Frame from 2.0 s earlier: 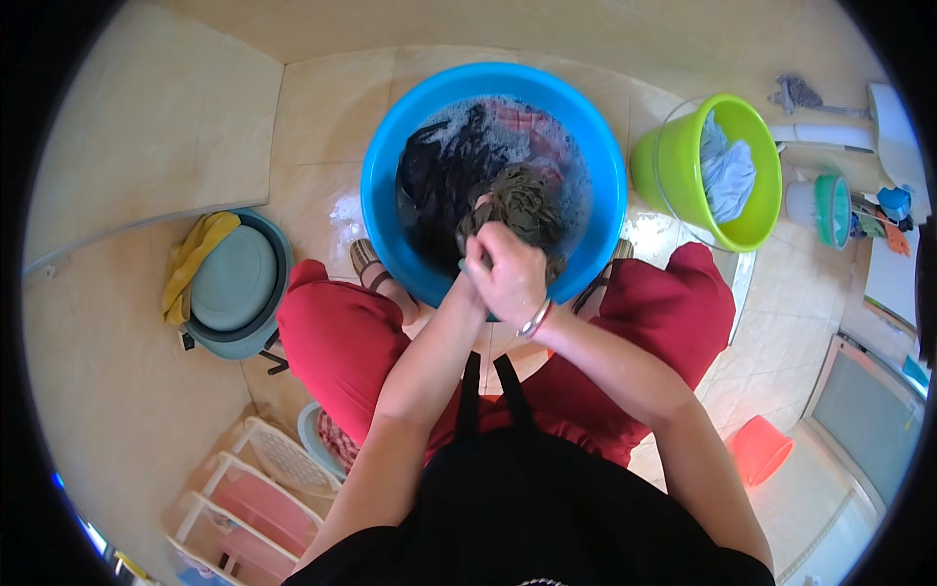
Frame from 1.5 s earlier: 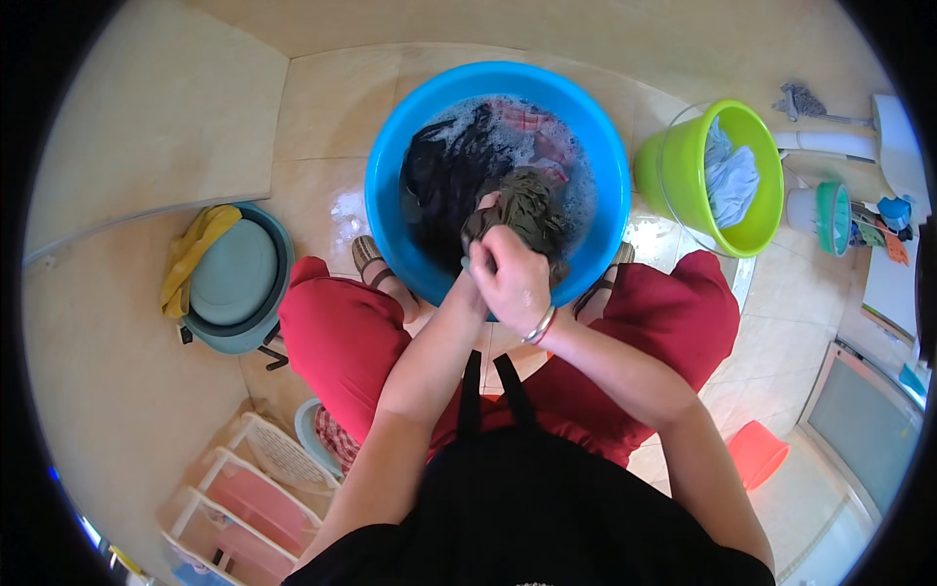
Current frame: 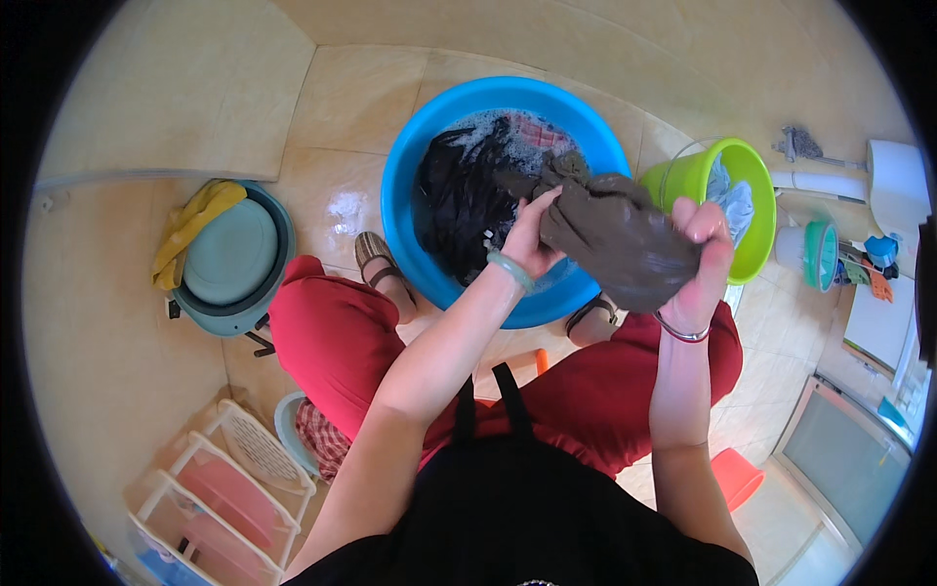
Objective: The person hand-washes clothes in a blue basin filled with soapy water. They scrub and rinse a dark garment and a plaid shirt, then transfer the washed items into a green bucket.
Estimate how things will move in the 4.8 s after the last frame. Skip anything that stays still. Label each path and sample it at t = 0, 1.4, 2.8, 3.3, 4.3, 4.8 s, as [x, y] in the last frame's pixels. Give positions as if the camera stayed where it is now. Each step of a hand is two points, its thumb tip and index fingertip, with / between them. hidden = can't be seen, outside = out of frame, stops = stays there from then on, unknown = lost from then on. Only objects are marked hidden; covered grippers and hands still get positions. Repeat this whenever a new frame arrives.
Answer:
dark olive-brown garment: [612, 234] [522, 234] [586, 218] [566, 217] [547, 188] [564, 198]
left hand: [550, 182]/[554, 179] [525, 185]/[525, 176] [519, 220]/[539, 216] [543, 227]/[567, 221] [588, 194]/[546, 149] [550, 163]/[572, 175]
right hand: [712, 237]/[692, 252] [533, 193]/[539, 186] [656, 194]/[665, 172] [625, 221]/[585, 200] [616, 174]/[595, 137] [661, 152]/[637, 115]

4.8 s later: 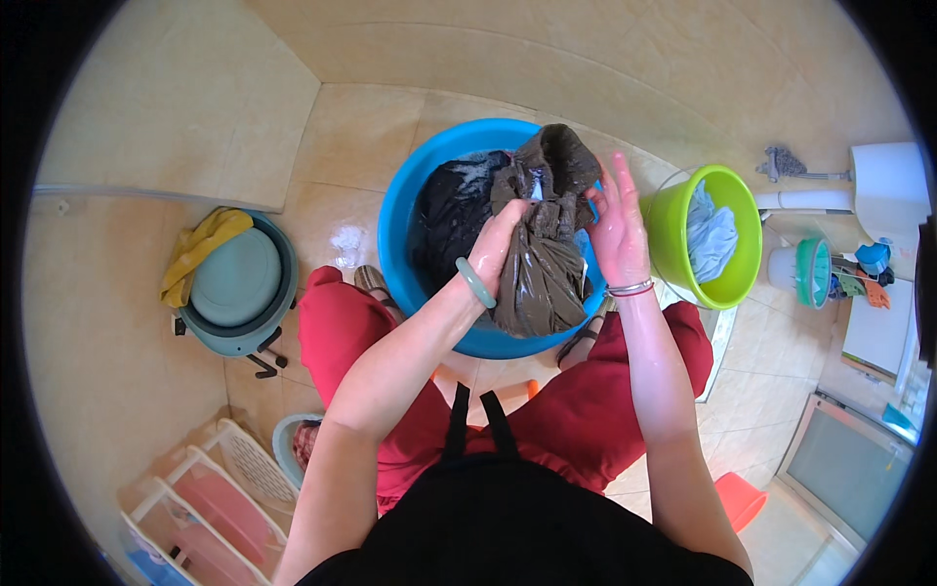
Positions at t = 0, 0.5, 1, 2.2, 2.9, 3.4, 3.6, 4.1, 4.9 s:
dark olive-brown garment: [543, 234] [562, 273] [555, 272] [553, 284] [545, 291] [536, 303] [547, 275] [534, 226] [543, 319]
left hand: [530, 202]/[551, 213] [567, 241]/[574, 239] [549, 254]/[544, 245] [557, 205]/[594, 250] [577, 302]/[566, 272] [569, 289]/[536, 255] [580, 272]/[558, 249] [456, 163]/[511, 166] [579, 317]/[600, 266]
right hand: [631, 186]/[612, 153] [561, 208]/[557, 186] [557, 184]/[549, 190] [591, 199]/[579, 156] [540, 211]/[546, 246] [535, 201]/[534, 232] [545, 191]/[530, 191] [583, 295]/[605, 203] [557, 205]/[521, 198]

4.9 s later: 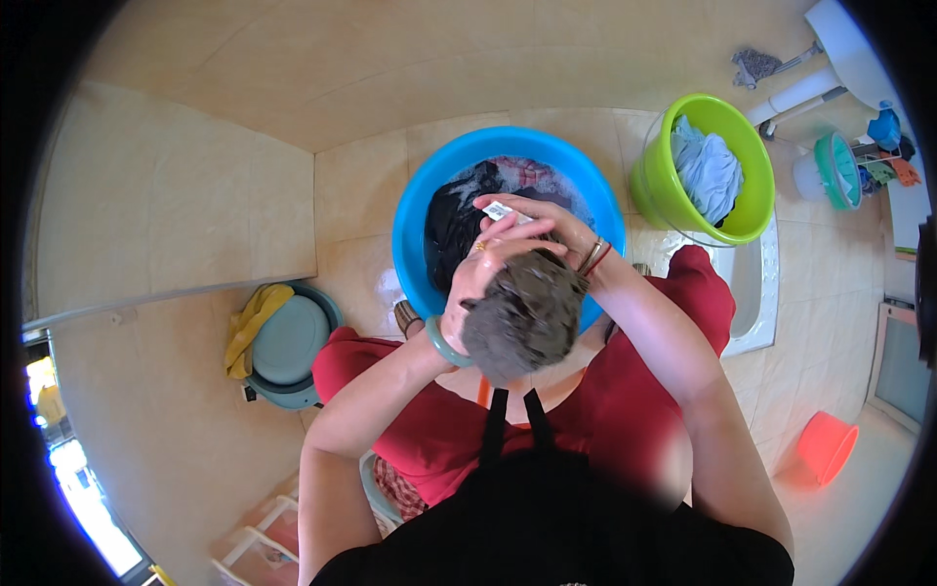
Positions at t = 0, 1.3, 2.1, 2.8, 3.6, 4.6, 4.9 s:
dark olive-brown garment: [524, 308] [555, 357] [491, 233] [551, 215] [754, 170] [722, 179] [722, 179]
left hand: [553, 296]/[557, 243] [539, 326]/[549, 325] [426, 181]/[475, 172] [489, 170]/[527, 159] [757, 185]/[724, 137] [675, 178]/[665, 158] [551, 202]/[533, 175]
right hand: [511, 199]/[479, 204] [476, 242]/[488, 272] [547, 214]/[554, 213] [558, 244]/[570, 172] [761, 180]/[763, 164] [701, 151]/[710, 126] [557, 193]/[557, 173]

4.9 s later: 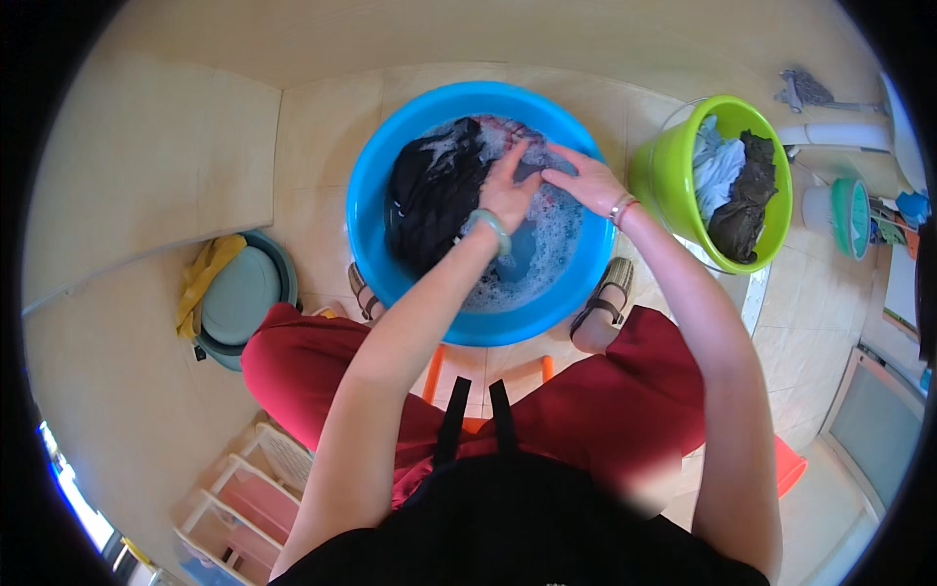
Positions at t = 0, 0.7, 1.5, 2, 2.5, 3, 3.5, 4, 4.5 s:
pink plaid garment: [521, 151] [521, 184] [494, 162] [488, 166] [501, 198] [529, 212] [500, 223] [465, 196] [483, 196]
black garment: [433, 190] [448, 200] [448, 241] [463, 261] [466, 277] [459, 298] stops
left hand: [537, 180]/[521, 145] [437, 218]/[432, 193] [487, 308]/[503, 295] [494, 244]/[500, 211] [464, 289]/[463, 273] [504, 218]/[521, 222] [409, 212]/[404, 200] [509, 228]/[491, 186] [456, 168]/[461, 142]
right hand: [546, 172]/[550, 146] [538, 235]/[543, 212] [540, 220]/[551, 200] [512, 222]/[532, 199] [542, 198]/[541, 212] [545, 204]/[549, 210] [626, 213]/[610, 213] [527, 191]/[530, 203] [499, 215]/[530, 167]

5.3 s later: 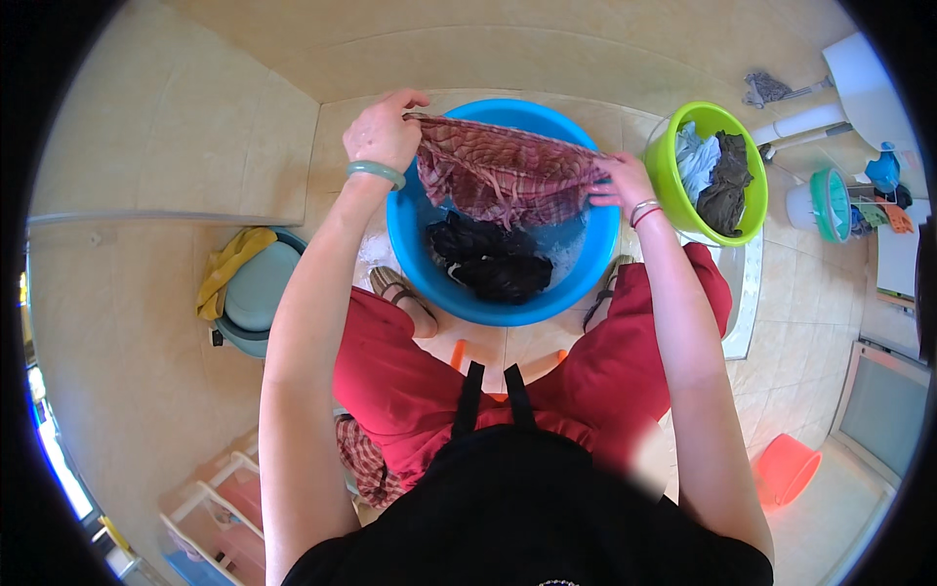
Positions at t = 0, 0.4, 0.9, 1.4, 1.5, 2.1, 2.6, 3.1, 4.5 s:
pink plaid garment: [505, 171] [503, 149] [514, 187] [511, 174] [521, 184] [529, 178] [522, 179] [519, 181] [509, 205]
left hand: [405, 122]/[421, 103] [382, 127]/[409, 88] [521, 161]/[508, 133] [471, 166]/[447, 126] [490, 188]/[467, 122] [476, 146]/[500, 173] [472, 174]/[478, 184] [475, 175]/[485, 180] [486, 166]/[495, 163]
right hand: [601, 160]/[600, 152] [617, 114]/[614, 89] [543, 167]/[535, 102] [574, 155]/[573, 142] [566, 160]/[557, 140] [467, 220]/[479, 213] [466, 200]/[473, 206] [469, 206]/[476, 211] [554, 206]/[552, 205]

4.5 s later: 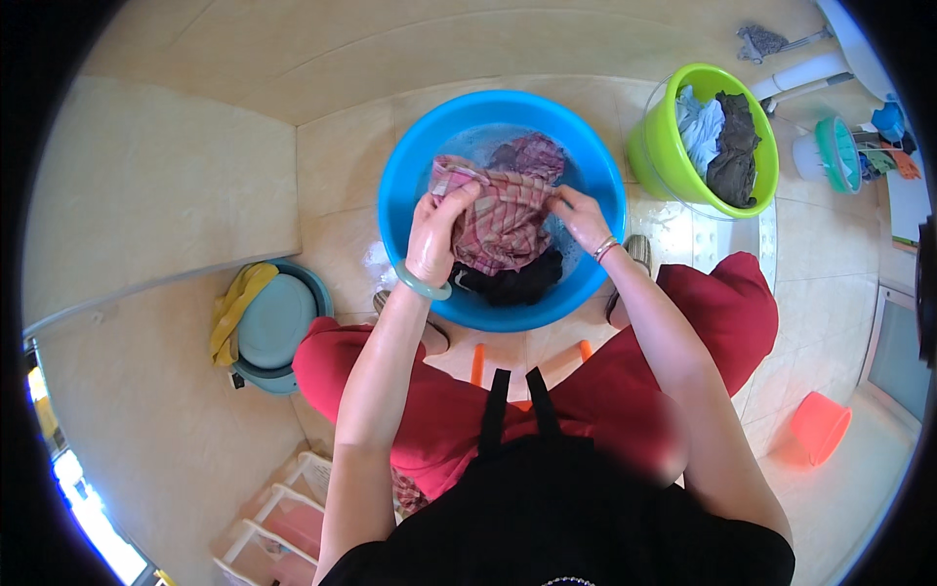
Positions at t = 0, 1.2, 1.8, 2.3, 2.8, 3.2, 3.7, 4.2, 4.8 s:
pink plaid garment: [502, 212] [504, 203] [530, 185] [519, 211] [517, 223] stops
left hand: [467, 182]/[477, 175] [466, 167]/[476, 153] [477, 189]/[496, 189] [484, 196]/[501, 197] [496, 206]/[512, 203] [498, 202]/[516, 196] [496, 198]/[510, 197] [497, 199]/[510, 202] [502, 200]/[518, 204]
right hand: [552, 201]/[549, 199] [463, 272]/[440, 233] [473, 206]/[485, 215] [488, 197]/[501, 204] [502, 187]/[511, 194] [502, 178]/[512, 193] [502, 179]/[512, 193] [497, 190]/[506, 196] [512, 179]/[523, 193]

